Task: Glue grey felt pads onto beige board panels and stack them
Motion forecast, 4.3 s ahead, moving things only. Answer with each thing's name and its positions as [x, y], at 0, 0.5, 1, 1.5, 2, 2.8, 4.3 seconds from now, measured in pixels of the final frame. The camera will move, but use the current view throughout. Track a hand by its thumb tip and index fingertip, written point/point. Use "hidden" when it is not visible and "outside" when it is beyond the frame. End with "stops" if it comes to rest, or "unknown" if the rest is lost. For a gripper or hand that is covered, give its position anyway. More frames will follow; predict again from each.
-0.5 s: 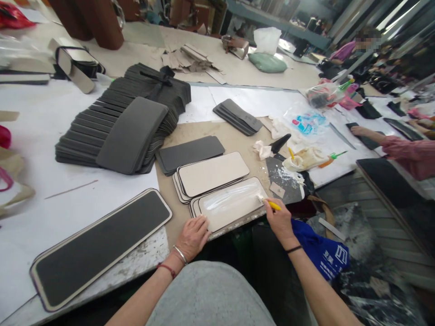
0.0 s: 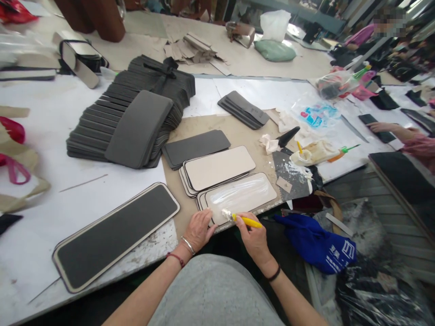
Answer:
yellow glue brush: [242, 219] [233, 212] [286, 186] [269, 185] [274, 197] [249, 215] [224, 131]
right hand: [237, 221]/[233, 219] [234, 211]/[230, 211] [283, 184]/[281, 185] [264, 185]/[259, 182] [270, 199]/[265, 198] [249, 214]/[244, 214] [222, 138]/[225, 135]

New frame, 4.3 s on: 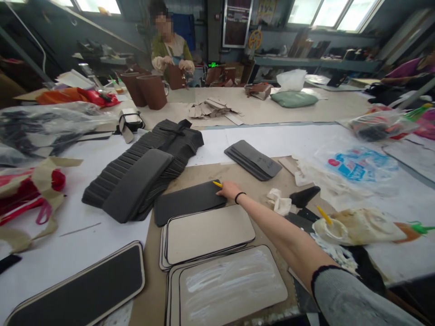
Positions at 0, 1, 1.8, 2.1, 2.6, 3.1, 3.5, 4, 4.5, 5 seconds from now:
yellow glue brush: [220, 185] [213, 190] [257, 254] [287, 295] [279, 272] [278, 269] [277, 268] [279, 266] [279, 262] [281, 275]
beige board panel: [231, 287] [231, 287] [231, 287] [231, 287] [231, 287] [231, 287] [231, 287] [231, 287] [231, 287] [224, 297]
grey felt pad: [190, 201] [179, 199] [187, 243] [218, 308] [226, 293] [232, 288] [227, 290] [230, 288] [230, 292] [223, 299]
right hand: [216, 194]/[222, 188] [215, 189]/[216, 191] [240, 254]/[248, 264] [275, 293]/[277, 294] [272, 276]/[278, 276] [273, 272]/[277, 273] [272, 271]/[277, 274] [271, 271]/[278, 271] [270, 269]/[278, 273] [269, 285]/[269, 288]

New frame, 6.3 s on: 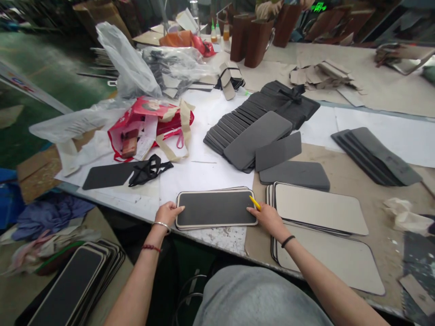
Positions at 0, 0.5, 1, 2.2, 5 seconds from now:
yellow glue brush: [256, 204] [255, 203] [255, 204] [387, 268] outside
beige board panel: [217, 208] [216, 209] [216, 210] [207, 208] [207, 208]
grey felt pad: [217, 208] [215, 209] [215, 210] [207, 208] [207, 208]
left hand: [184, 207]/[175, 213] [185, 207]/[175, 213] [185, 208]/[176, 213] [282, 263]/[287, 258] unknown
right hand: [250, 208]/[256, 213] [250, 207]/[255, 211] [250, 208]/[256, 211] [383, 263]/[375, 262] outside

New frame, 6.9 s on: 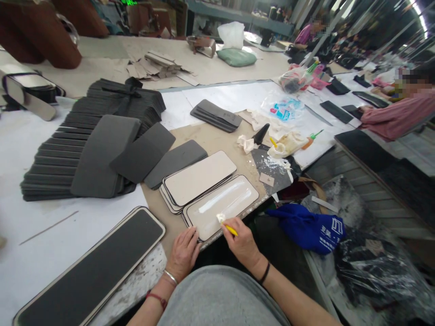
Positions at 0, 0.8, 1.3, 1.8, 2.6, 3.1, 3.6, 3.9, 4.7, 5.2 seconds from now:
yellow glue brush: [228, 226] [228, 205] [257, 186] [265, 175] [256, 201] [271, 186] [244, 196] [239, 160] [193, 158] [230, 147]
grey felt pad: [143, 152] [143, 152] [143, 152] [143, 152] [143, 152] [143, 152] [143, 152] [143, 152] [143, 150] [200, 150]
left hand: [198, 242]/[200, 234] [197, 243]/[199, 235] [198, 242]/[199, 234] [198, 241]/[200, 233] [197, 243]/[200, 234] [198, 243]/[201, 234] [198, 242]/[201, 234] [192, 222]/[190, 215] [132, 165]/[137, 170] [169, 167]/[171, 161]
right hand: [225, 226]/[221, 225] [227, 202]/[227, 203] [251, 185]/[251, 187] [259, 173]/[260, 175] [253, 196]/[253, 196] [265, 184]/[267, 185] [238, 195]/[239, 198] [237, 162]/[235, 165] [190, 156]/[193, 162] [231, 127]/[228, 142]

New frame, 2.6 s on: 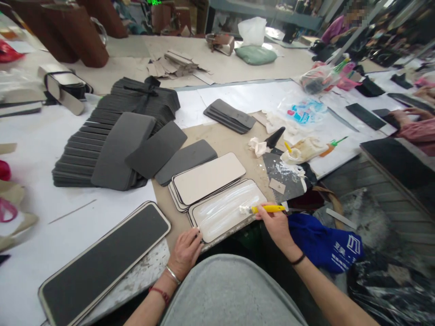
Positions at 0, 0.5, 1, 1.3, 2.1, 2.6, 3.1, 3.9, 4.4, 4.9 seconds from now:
yellow glue brush: [263, 209] [282, 195] [251, 202] [249, 164] [202, 158] [240, 152] [273, 197] [264, 192] stops
grey felt pad: [156, 149] [156, 149] [156, 149] [156, 149] [157, 148] [210, 154] [232, 214] [232, 207] stops
left hand: [200, 243]/[203, 235] [200, 244]/[204, 235] [201, 243]/[204, 235] [197, 222]/[195, 215] [144, 162]/[148, 167] [177, 171]/[179, 165] [206, 230]/[199, 243] [206, 226]/[204, 234] [208, 225]/[205, 234] [205, 226]/[199, 227]
right hand: [260, 204]/[261, 204] [275, 193]/[276, 194] [245, 201]/[245, 203] [247, 166]/[244, 169] [199, 157]/[202, 162] [243, 131]/[239, 146] [265, 198]/[266, 200] [260, 195]/[262, 195] stops

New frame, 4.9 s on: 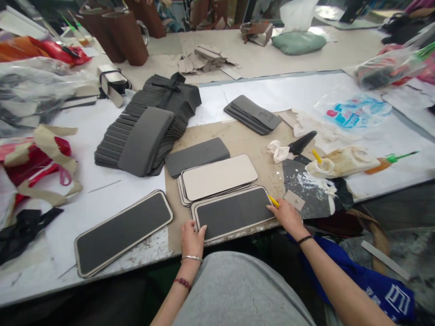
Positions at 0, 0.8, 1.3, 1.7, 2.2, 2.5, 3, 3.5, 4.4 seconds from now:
yellow glue brush: [275, 202] [268, 205] [275, 207] [269, 208] [183, 202] [160, 205] [165, 202] [163, 204] [224, 205]
grey felt pad: [235, 213] [226, 217] [224, 217] [217, 217] [125, 231] [103, 237] [111, 233] stops
beige board panel: [235, 213] [226, 217] [225, 217] [219, 217] [132, 229] [109, 235] stops
left hand: [203, 226]/[197, 225] [194, 227]/[187, 236] [190, 227]/[186, 236] [181, 228]/[179, 235] [82, 253]/[70, 271] [60, 261]/[49, 280] [68, 256]/[59, 272] [67, 259]/[62, 271] [195, 239]/[199, 232]
right hand: [270, 206]/[274, 206] [260, 211]/[264, 214] [263, 212]/[271, 215] [256, 212]/[265, 216] [171, 211]/[182, 212] [150, 213]/[158, 214] [159, 211]/[163, 212] [158, 210]/[163, 208] [216, 202]/[221, 205]

